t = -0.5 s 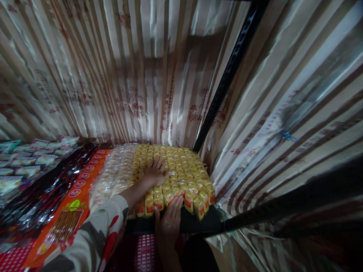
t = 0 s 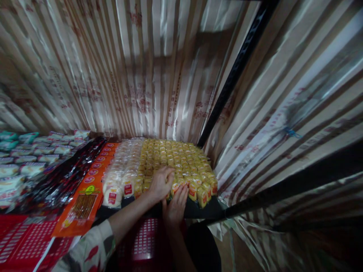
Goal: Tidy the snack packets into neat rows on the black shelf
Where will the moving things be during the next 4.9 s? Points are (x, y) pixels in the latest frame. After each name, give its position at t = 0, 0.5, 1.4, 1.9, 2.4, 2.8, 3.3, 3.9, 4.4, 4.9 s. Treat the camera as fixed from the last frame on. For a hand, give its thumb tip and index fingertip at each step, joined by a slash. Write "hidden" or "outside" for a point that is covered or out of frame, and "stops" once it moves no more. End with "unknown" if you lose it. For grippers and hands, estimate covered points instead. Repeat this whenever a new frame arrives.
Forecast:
left hand: (172, 172)/(176, 170) (146, 208)/(152, 206) (146, 217)/(156, 203) (148, 215)/(157, 197) (148, 214)/(156, 198) (149, 214)/(157, 200) (166, 215)/(174, 202) (169, 212)/(177, 199) (176, 213)/(182, 201) (177, 209)/(183, 200)
right hand: (164, 195)/(183, 186) (162, 195)/(183, 185) (167, 186)/(173, 173) (148, 165)/(153, 156) (145, 157)/(150, 150) (171, 177)/(169, 168) (205, 214)/(202, 205) (207, 211)/(207, 200) (202, 201)/(203, 195) (199, 197)/(201, 197)

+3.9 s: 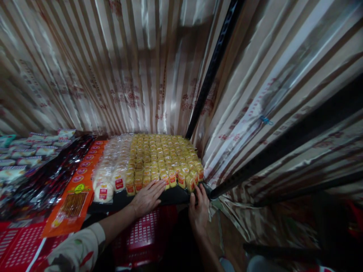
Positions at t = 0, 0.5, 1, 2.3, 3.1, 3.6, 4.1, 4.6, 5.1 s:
left hand: (160, 200)/(166, 188) (167, 200)/(171, 189) (168, 197)/(172, 189) (166, 196)/(172, 189) (188, 189)/(189, 174) (185, 169)/(183, 160) (190, 181)/(191, 179) (187, 181)/(190, 176) (187, 175)/(190, 177)
right hand: (193, 195)/(194, 186) (189, 188)/(191, 182) (187, 184)/(190, 184) (182, 181)/(185, 181) (183, 181)/(184, 182) (182, 180)/(184, 181) (182, 183)/(184, 182) (201, 180)/(206, 173) (192, 175)/(202, 169)

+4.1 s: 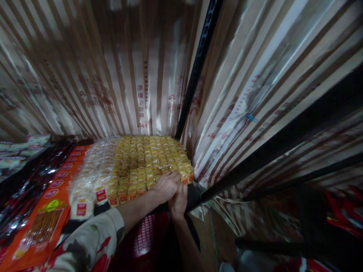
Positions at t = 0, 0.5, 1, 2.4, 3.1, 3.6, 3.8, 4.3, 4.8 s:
left hand: (179, 185)/(180, 183) (176, 185)/(179, 180) (175, 180)/(178, 180) (179, 151)/(174, 144) (166, 148)/(162, 142) (167, 169)/(175, 170) (167, 187)/(171, 187) (175, 189)/(181, 186) (175, 188)/(182, 190)
right hand: (171, 188)/(173, 186) (190, 183)/(196, 175) (181, 178)/(192, 170) (179, 179)/(191, 172) (179, 179)/(190, 171) (180, 178)/(190, 170) (181, 179)/(189, 170) (189, 179)/(192, 171) (187, 184)/(190, 173)

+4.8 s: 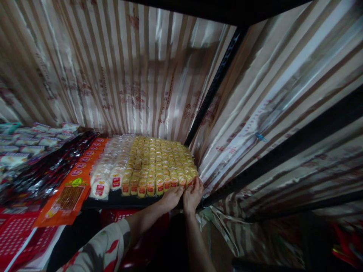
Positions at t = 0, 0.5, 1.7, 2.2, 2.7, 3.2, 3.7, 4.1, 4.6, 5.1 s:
left hand: (182, 187)/(188, 191) (161, 208)/(167, 204) (92, 192)/(92, 179) (90, 187)/(88, 175) (98, 188)/(97, 175) (105, 186)/(104, 173) (104, 185)/(104, 173) (96, 191)/(102, 181) (100, 181)/(96, 171) (96, 182)/(95, 171)
right hand: (193, 186)/(196, 177) (179, 198)/(180, 188) (100, 199)/(99, 191) (100, 197)/(98, 188) (107, 202)/(110, 188) (107, 207)/(108, 191) (109, 202)/(105, 187) stops

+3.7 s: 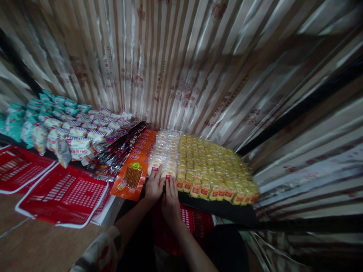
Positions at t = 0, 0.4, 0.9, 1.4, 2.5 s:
left hand: (163, 178)/(161, 166) (157, 182)/(159, 173) (158, 173)/(154, 163) (155, 173)/(153, 162) (152, 152)/(155, 149)

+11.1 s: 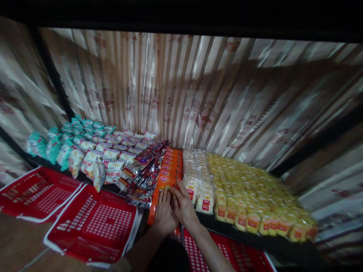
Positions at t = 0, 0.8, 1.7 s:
orange snack packets: (168, 184) (163, 196) (157, 210)
left hand: (177, 207)/(177, 191) (150, 242)/(156, 224) outside/(148, 264)
right hand: (175, 197)/(170, 187) (165, 259)/(160, 242) outside

